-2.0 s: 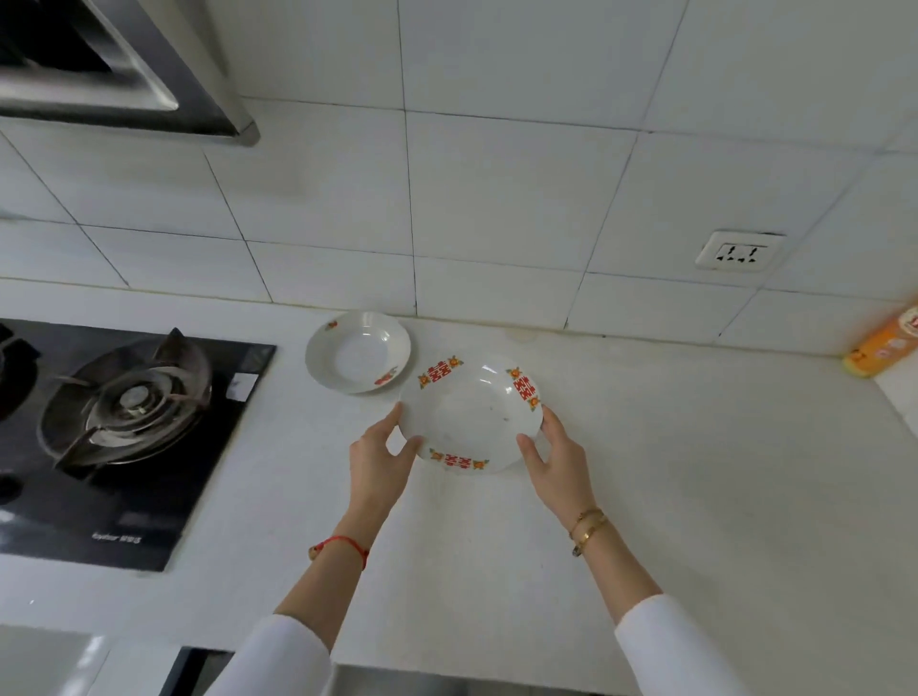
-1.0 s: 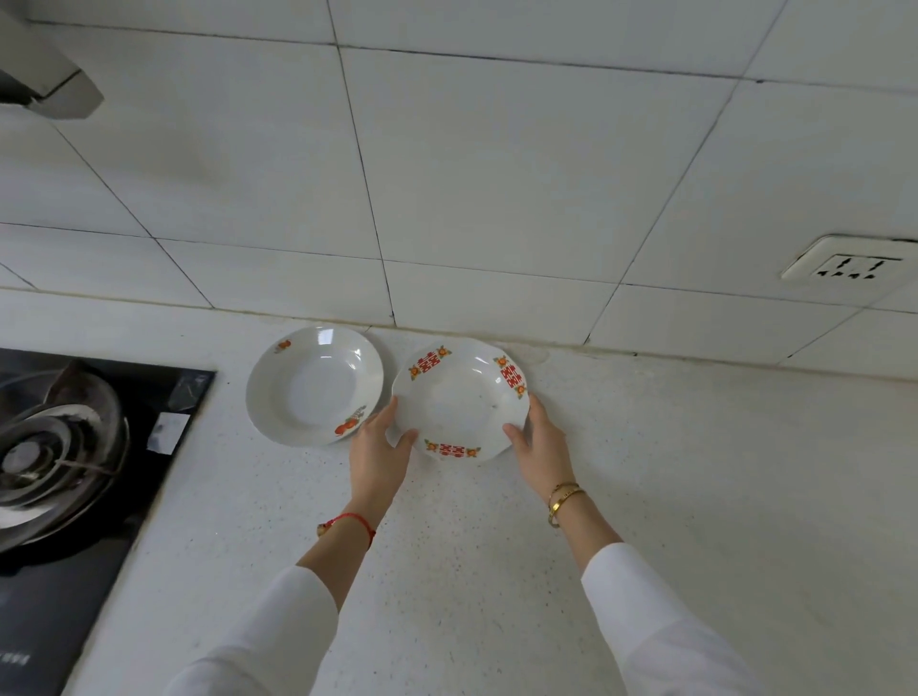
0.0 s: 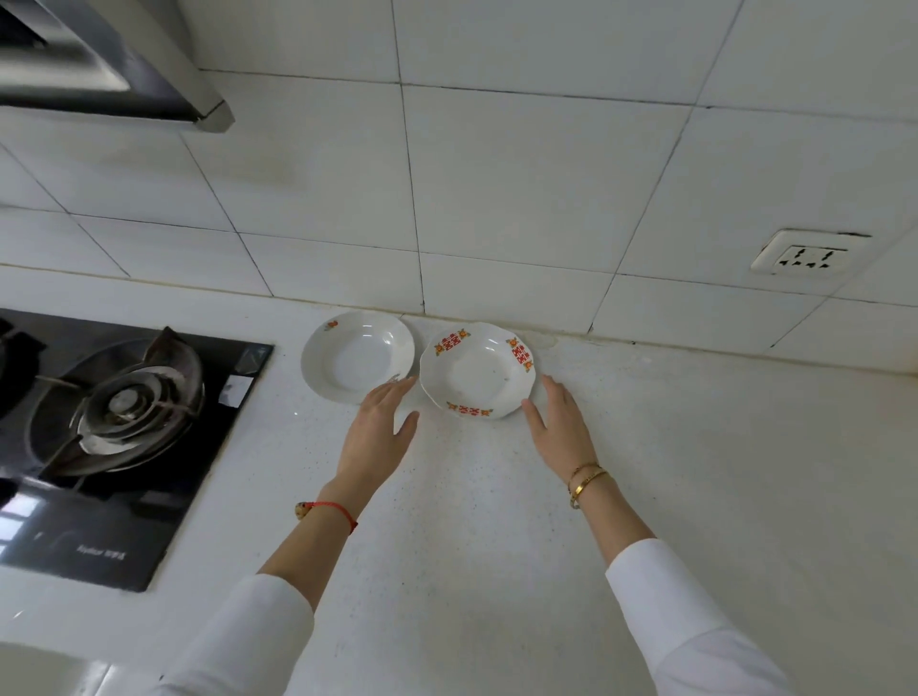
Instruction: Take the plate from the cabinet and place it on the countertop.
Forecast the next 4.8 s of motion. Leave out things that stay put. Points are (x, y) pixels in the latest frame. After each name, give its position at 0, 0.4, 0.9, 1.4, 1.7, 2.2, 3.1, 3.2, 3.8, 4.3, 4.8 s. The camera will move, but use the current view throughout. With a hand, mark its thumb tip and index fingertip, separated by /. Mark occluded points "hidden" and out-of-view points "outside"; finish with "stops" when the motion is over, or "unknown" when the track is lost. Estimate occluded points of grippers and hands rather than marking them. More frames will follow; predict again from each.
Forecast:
white plate with pale pink flowers: hidden hidden hidden (559, 635) (559, 635) (559, 635) (559, 635) (559, 635) (559, 635) (557, 590) (549, 602)
left hand: (416, 413)/(410, 377) (374, 487)/(369, 438) outside/(275, 685) outside outside outside outside outside/(487, 694) (509, 663)/(506, 632) (522, 596)/(517, 573) (510, 611)/(516, 588)
right hand: (525, 399)/(542, 375) (539, 469)/(550, 425) outside/(573, 681) outside outside outside outside outside/(604, 693) (595, 661)/(605, 636) (591, 607)/(597, 587) (585, 619)/(585, 600)

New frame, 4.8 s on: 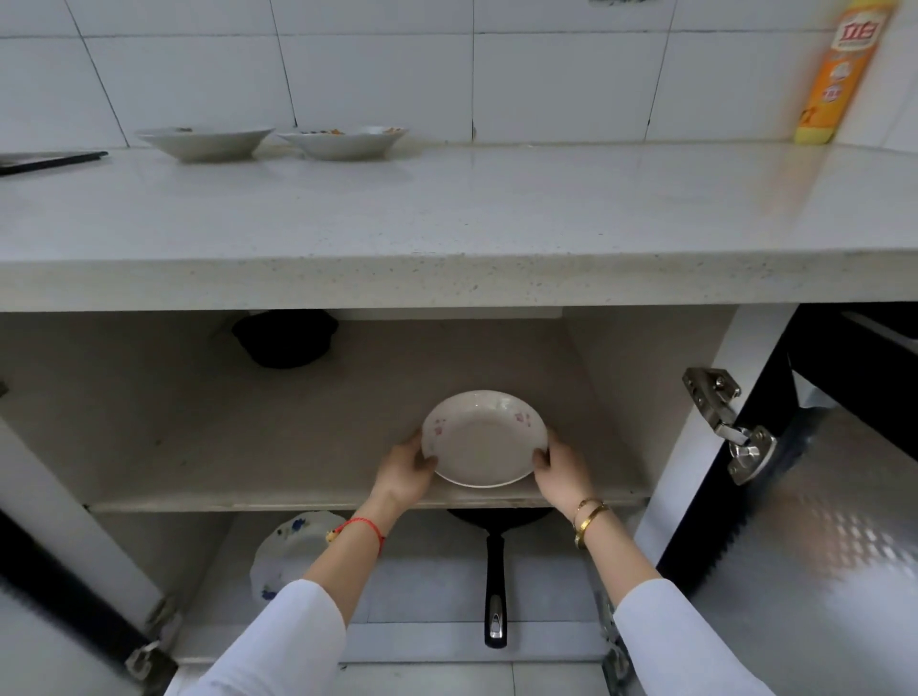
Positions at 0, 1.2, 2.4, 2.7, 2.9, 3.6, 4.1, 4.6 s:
white plate with pale pink flowers: (485, 438) (395, 512) hidden hidden hidden outside (487, 9) (491, 99)
left hand: (430, 456)/(437, 434) (310, 564)/(291, 498) unknown
right hand: (538, 449)/(535, 435) (476, 529)/(475, 467) unknown

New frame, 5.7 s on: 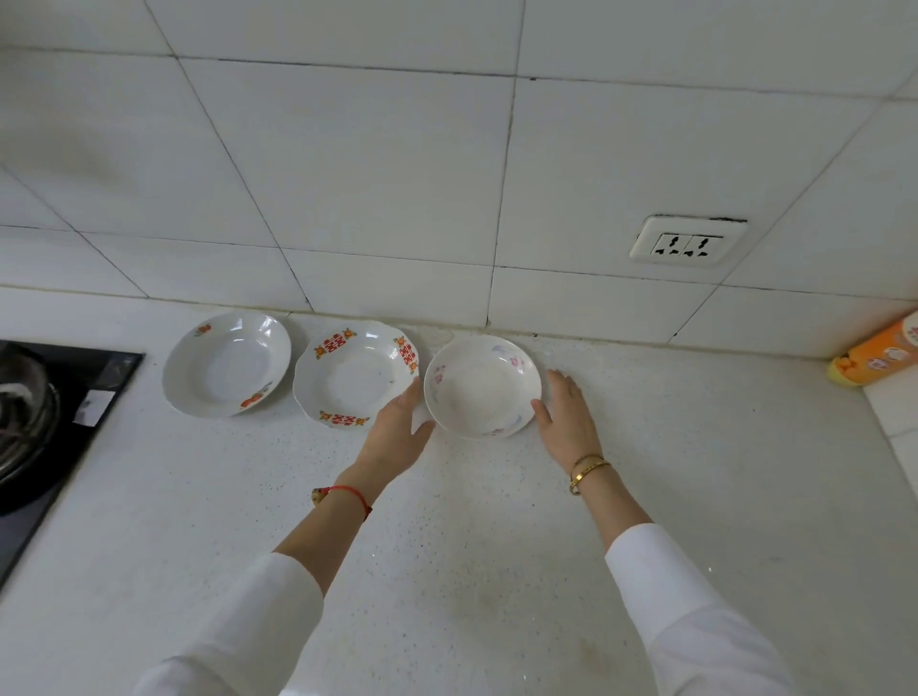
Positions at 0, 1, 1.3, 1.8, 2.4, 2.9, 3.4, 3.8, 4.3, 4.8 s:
scalloped white plate with blue flowers: (330, 600) (330, 600) (330, 600) (330, 600) (330, 600) (330, 600) (330, 600) (330, 600) (333, 578) (336, 575)
left hand: (436, 419)/(421, 370) outside/(13, 687) outside outside outside outside (246, 689)/(245, 664) (284, 638)/(277, 618) (303, 597)/(290, 578) (310, 593)/(301, 572)
right hand: (535, 399)/(552, 372) (350, 617)/(355, 541) outside outside outside outside (335, 668)/(340, 644) (356, 612)/(363, 592) (361, 578)/(368, 562) (365, 580)/(367, 561)

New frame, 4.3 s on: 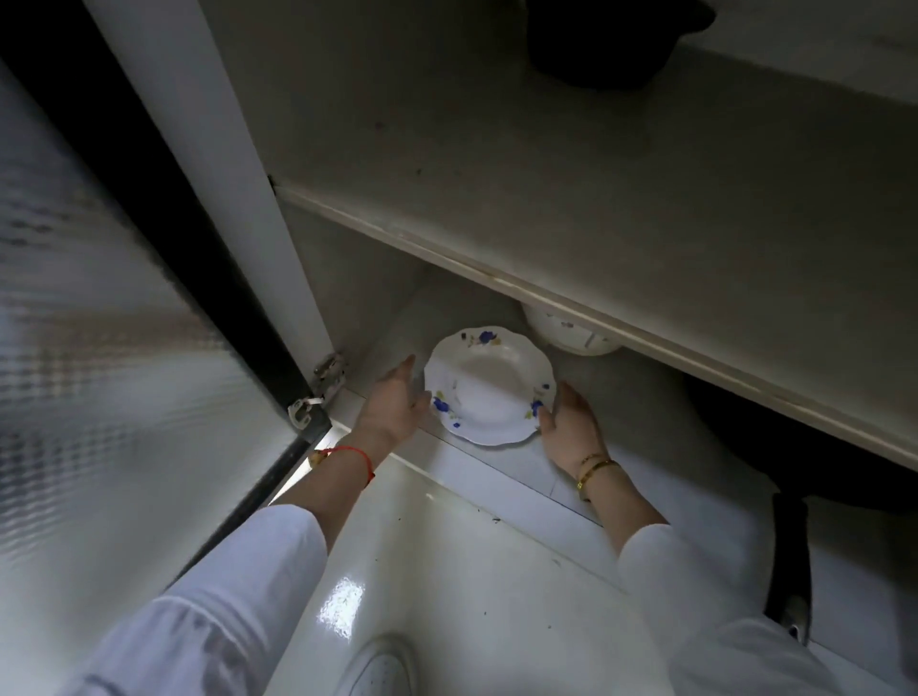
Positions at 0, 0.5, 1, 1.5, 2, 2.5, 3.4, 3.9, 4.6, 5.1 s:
scalloped white plate with blue flowers: (489, 385) (488, 388) (459, 398) (407, 399) (358, 398) (384, 338) hidden hidden hidden hidden
left hand: (427, 391)/(410, 354) (434, 399)/(424, 362) (390, 408)/(380, 362) (292, 419)/(306, 364) (174, 431)/(189, 344) (192, 380)/(176, 282) unknown
right hand: (542, 407)/(553, 391) (542, 419)/(548, 392) (518, 448)/(531, 407) (500, 453)/(507, 393) (519, 471)/(509, 381) (565, 419)/(562, 309) unknown

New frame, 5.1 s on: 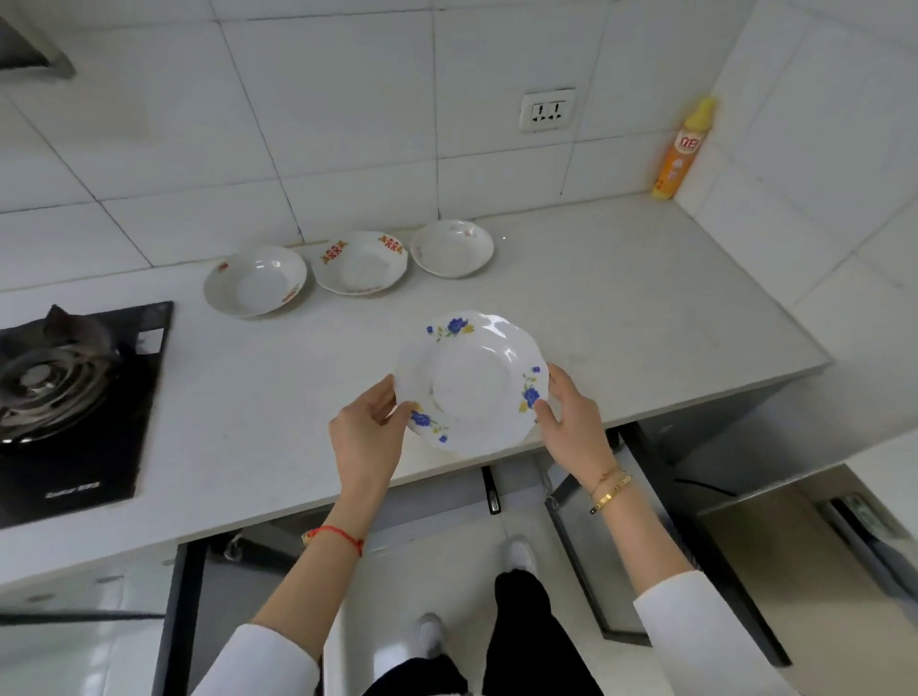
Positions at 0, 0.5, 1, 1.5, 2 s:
scalloped white plate with blue flowers: (472, 382) (527, 282) (546, 235) (544, 228) (542, 229)
left hand: (408, 405)/(395, 376) (483, 302)/(467, 279) (516, 250)/(502, 229) stops
right hand: (542, 400)/(531, 368) (586, 292)/(575, 270) (594, 242)/(583, 231) (585, 234)/(576, 225) (580, 235)/(574, 228)

